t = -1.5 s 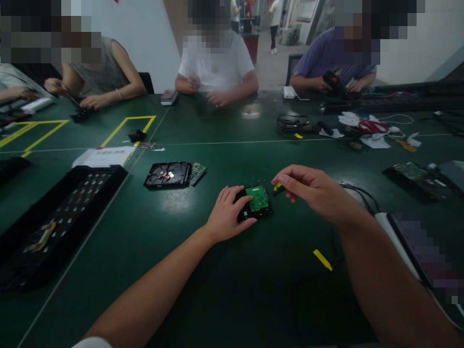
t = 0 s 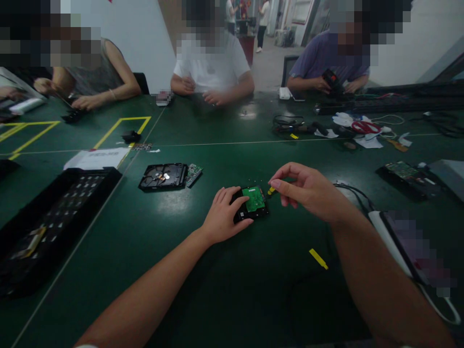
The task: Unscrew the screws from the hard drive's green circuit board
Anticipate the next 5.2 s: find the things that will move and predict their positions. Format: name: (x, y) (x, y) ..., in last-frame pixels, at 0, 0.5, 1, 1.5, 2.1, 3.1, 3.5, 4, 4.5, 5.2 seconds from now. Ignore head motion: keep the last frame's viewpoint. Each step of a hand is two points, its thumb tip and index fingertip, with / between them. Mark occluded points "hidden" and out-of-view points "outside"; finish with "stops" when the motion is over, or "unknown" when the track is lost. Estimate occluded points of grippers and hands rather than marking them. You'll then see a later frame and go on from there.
right hand: (269, 183)/(273, 182) (271, 177)/(271, 182) (274, 175)/(268, 179) (273, 176)/(269, 178) (274, 175)/(267, 177) (273, 176)/(271, 177) (272, 175)/(270, 175) (271, 175)/(274, 176) (269, 178)/(273, 177) (273, 175)/(271, 178)

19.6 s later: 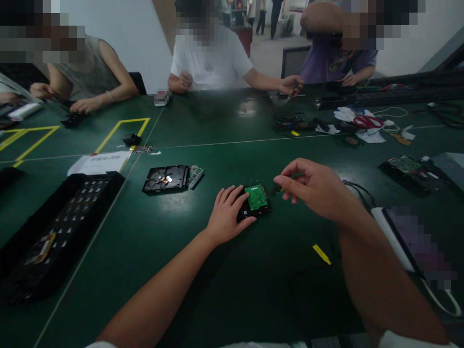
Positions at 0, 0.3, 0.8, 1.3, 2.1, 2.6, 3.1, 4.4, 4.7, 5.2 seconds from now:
black and yellow screwdriver: (278, 189) (275, 188) (275, 190) (275, 189) (277, 179) (279, 176) (272, 179) (274, 166) stops
hard drive with green circuit board: (254, 202) (254, 202) (255, 201) (255, 201) (259, 194) (260, 189) (255, 198) (252, 184) stops
right hand: (273, 178)/(280, 179) (273, 181)/(272, 182) (274, 180)/(275, 185) (273, 182)/(275, 182) (276, 172)/(275, 173) (278, 169)/(280, 165) (270, 172)/(274, 170) (271, 157)/(276, 157) (271, 156)/(274, 159) (271, 156)/(271, 159)

